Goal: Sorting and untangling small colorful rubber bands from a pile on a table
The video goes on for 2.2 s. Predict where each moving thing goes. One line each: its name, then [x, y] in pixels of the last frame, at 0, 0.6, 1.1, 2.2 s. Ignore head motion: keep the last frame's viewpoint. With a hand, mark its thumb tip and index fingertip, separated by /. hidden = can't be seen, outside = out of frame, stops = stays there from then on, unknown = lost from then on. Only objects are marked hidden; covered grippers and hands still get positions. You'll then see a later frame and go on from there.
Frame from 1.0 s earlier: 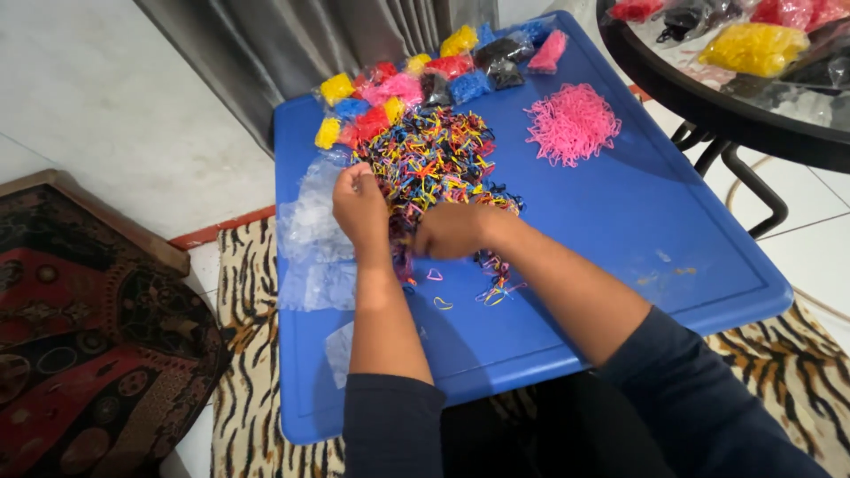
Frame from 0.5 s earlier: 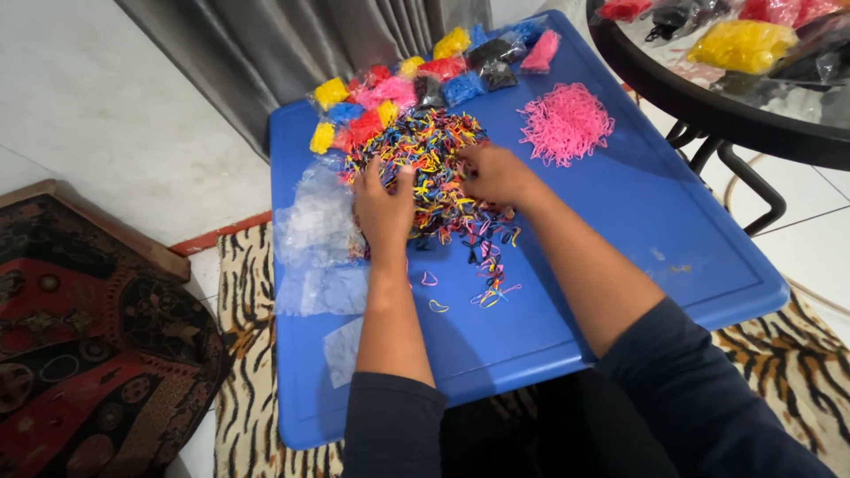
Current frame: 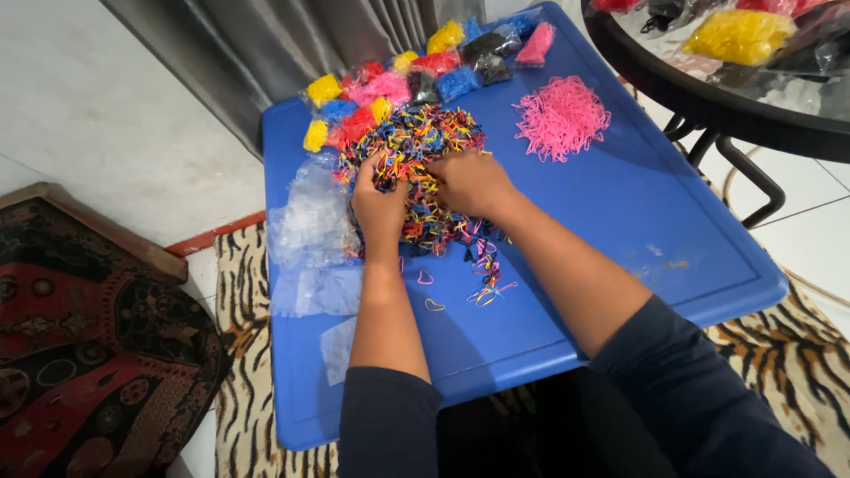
small pink rubber band: hidden [418, 154] [476, 126] hidden
left hand: [401, 173]/[382, 147] [421, 187]/[411, 156] [411, 181]/[405, 157] [408, 180]/[403, 155]
right hand: [441, 188]/[433, 177] [413, 150]/[412, 145] [474, 132]/[472, 123] [412, 176]/[414, 161]

